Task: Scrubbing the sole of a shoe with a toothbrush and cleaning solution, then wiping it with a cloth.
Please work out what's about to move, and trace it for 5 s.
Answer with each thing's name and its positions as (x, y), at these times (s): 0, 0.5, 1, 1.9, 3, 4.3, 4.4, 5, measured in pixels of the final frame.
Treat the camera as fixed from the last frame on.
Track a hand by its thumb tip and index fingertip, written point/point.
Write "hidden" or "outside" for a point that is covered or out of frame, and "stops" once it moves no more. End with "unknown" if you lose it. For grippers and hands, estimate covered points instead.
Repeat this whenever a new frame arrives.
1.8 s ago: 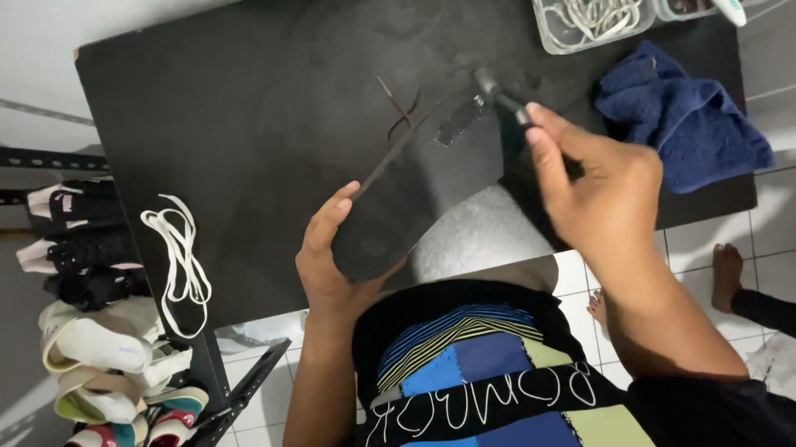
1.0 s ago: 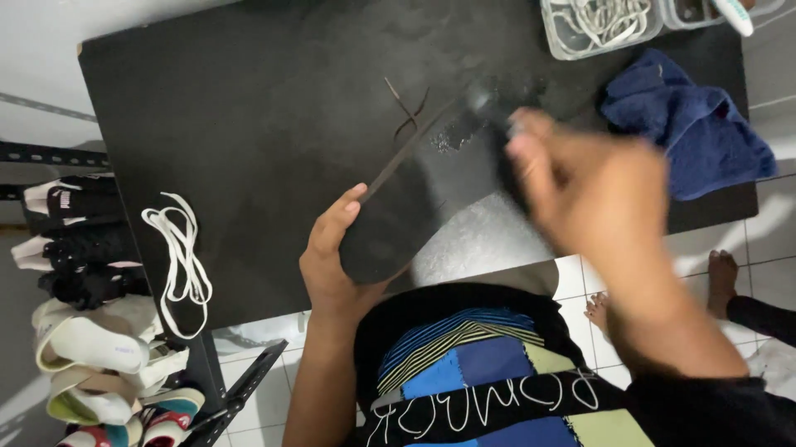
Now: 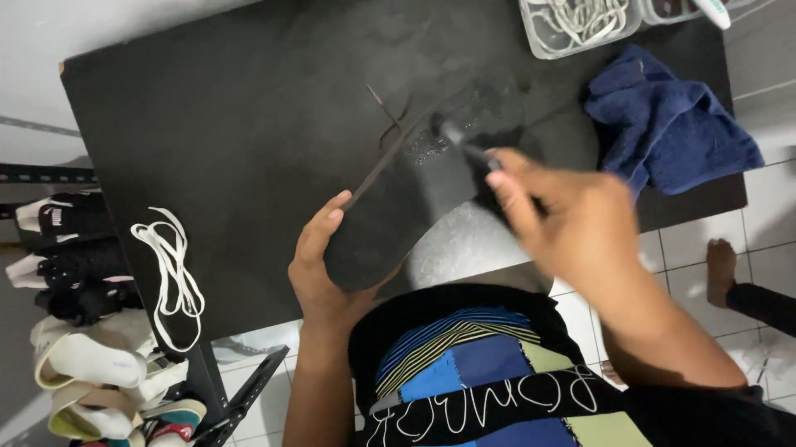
black toothbrush: (478, 154) (481, 144) (471, 160) (538, 124) (516, 139) (513, 181) (552, 144) (507, 161)
right hand: (503, 173)/(504, 155) (507, 159)/(509, 140) (500, 173)/(497, 160) (546, 159)/(545, 153) (520, 183)/(511, 172) (532, 211)/(531, 185) (554, 181)/(556, 175) (522, 186)/(522, 162)

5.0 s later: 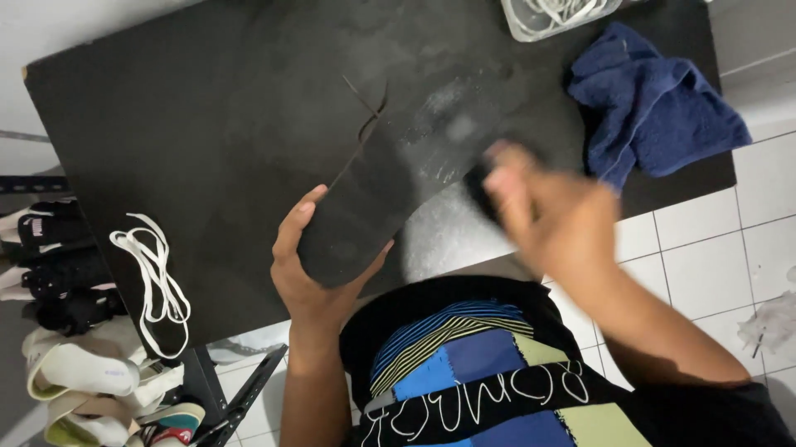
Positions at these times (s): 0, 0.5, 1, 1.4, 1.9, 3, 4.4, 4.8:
black toothbrush: (488, 150) (485, 118) (465, 87) (468, 114) (499, 123) (497, 182) (560, 138) (752, 22)
right hand: (503, 176)/(503, 151) (493, 154)/(494, 138) (469, 126)/(484, 127) (487, 135)/(488, 112) (519, 142)/(527, 123) (515, 212)/(518, 187) (563, 170)/(567, 150) (750, 49)/(772, 45)

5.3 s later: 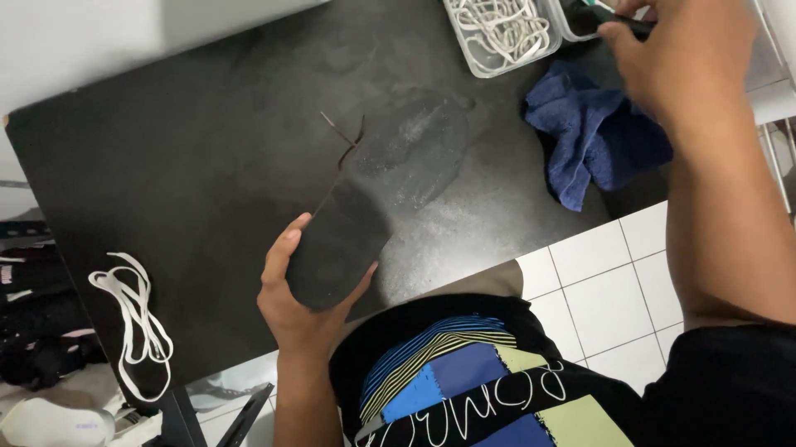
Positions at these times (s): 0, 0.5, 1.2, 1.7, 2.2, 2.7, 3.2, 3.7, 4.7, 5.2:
black toothbrush: (622, 20) (624, 15) (627, 22) (528, 50) (552, 32) (572, 9) (560, 26) (582, 13) (486, 154) (452, 182)
right hand: (607, 26)/(628, 21) (618, 17)/(636, 10) (633, 34)/(638, 34) (531, 59)/(534, 43) (581, 12)/(600, 72) (587, 13)/(602, 31) (575, 27)/(588, 40) outside/(647, 50) (511, 176)/(494, 136) (472, 200)/(461, 189)

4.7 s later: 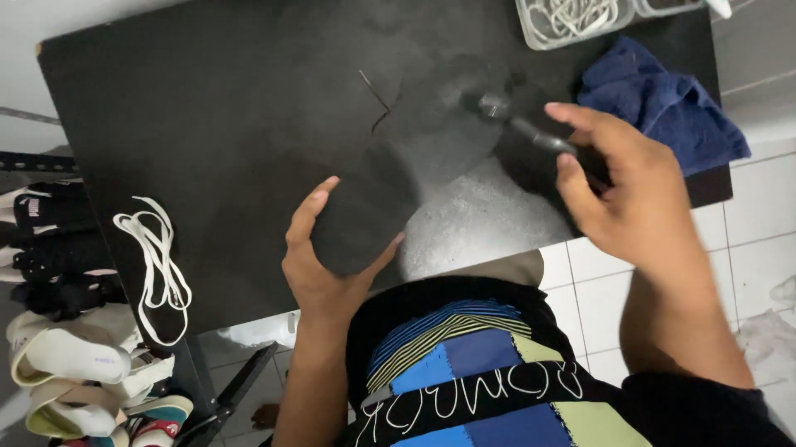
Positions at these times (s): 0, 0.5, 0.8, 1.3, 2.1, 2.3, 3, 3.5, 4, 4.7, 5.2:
black toothbrush: (537, 135) (498, 161) (471, 168) (460, 192) (494, 165) (519, 124) (500, 124) (516, 124) (508, 167) (521, 167) (497, 92)
right hand: (562, 162)/(550, 117) (519, 183)/(505, 171) (495, 177)/(506, 170) (508, 202)/(493, 180) (520, 180)/(533, 195) (533, 142)/(537, 119) (520, 136)/(548, 156) (532, 146)/(532, 126) (527, 188)/(535, 195) (533, 184)/(535, 158) (507, 121)/(513, 119)

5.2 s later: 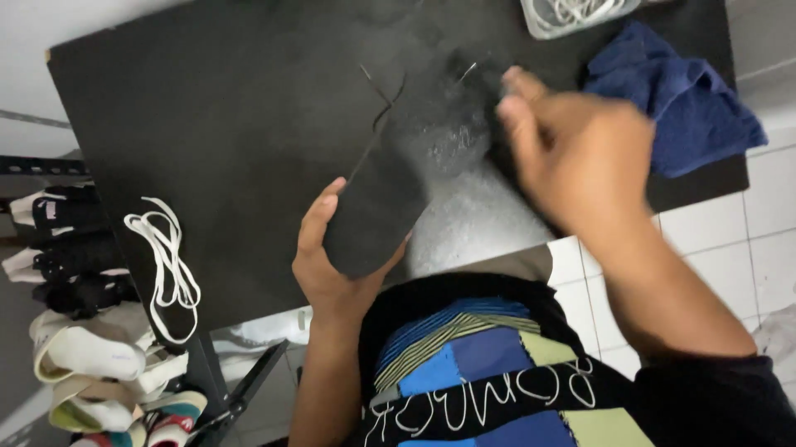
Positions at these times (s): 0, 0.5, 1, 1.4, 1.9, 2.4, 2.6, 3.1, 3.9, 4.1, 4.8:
black toothbrush: (495, 86) (461, 80) (447, 111) (497, 59) (450, 127) (520, 81) (474, 146) (484, 156) (541, 129) (539, 111) (521, 62)
right hand: (506, 115)/(512, 113) (461, 116)/(497, 156) (453, 130)/(460, 120) (495, 86)/(510, 89) (472, 139)/(480, 136) (515, 119)/(526, 122) (485, 162)/(500, 171) (499, 172)/(514, 185) (548, 157)/(548, 138) (535, 147)/(538, 141) (525, 88)/(531, 65)

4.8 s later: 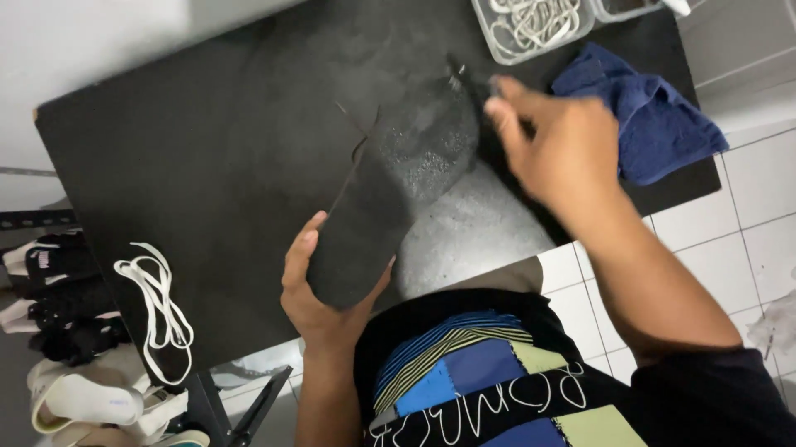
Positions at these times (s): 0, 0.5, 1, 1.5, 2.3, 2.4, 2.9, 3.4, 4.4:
black shoe: (388, 191) (389, 194) (386, 191) (387, 192) (388, 192) (386, 193) (377, 213) (381, 212) (362, 218)
black toothbrush: (485, 87) (487, 102) (493, 88) (495, 84) (517, 47) (528, 37) outside outside (349, 30)
blue cloth: (652, 117) (652, 117) (652, 117) (652, 117) (652, 117) (652, 117) (652, 117) (652, 117) (440, 195)
left hand: (388, 252)/(311, 239) (388, 255)/(312, 240) (388, 252)/(310, 237) (389, 253)/(309, 237) (388, 257)/(310, 235) (386, 260)/(306, 233) (367, 276)/(289, 231) stops
right hand: (491, 112)/(495, 89) (503, 113)/(504, 90) (500, 113)/(504, 96) (500, 106)/(507, 85) (534, 72)/(537, 60) (551, 58)/(548, 51) outside outside (467, 219)/(443, 164)

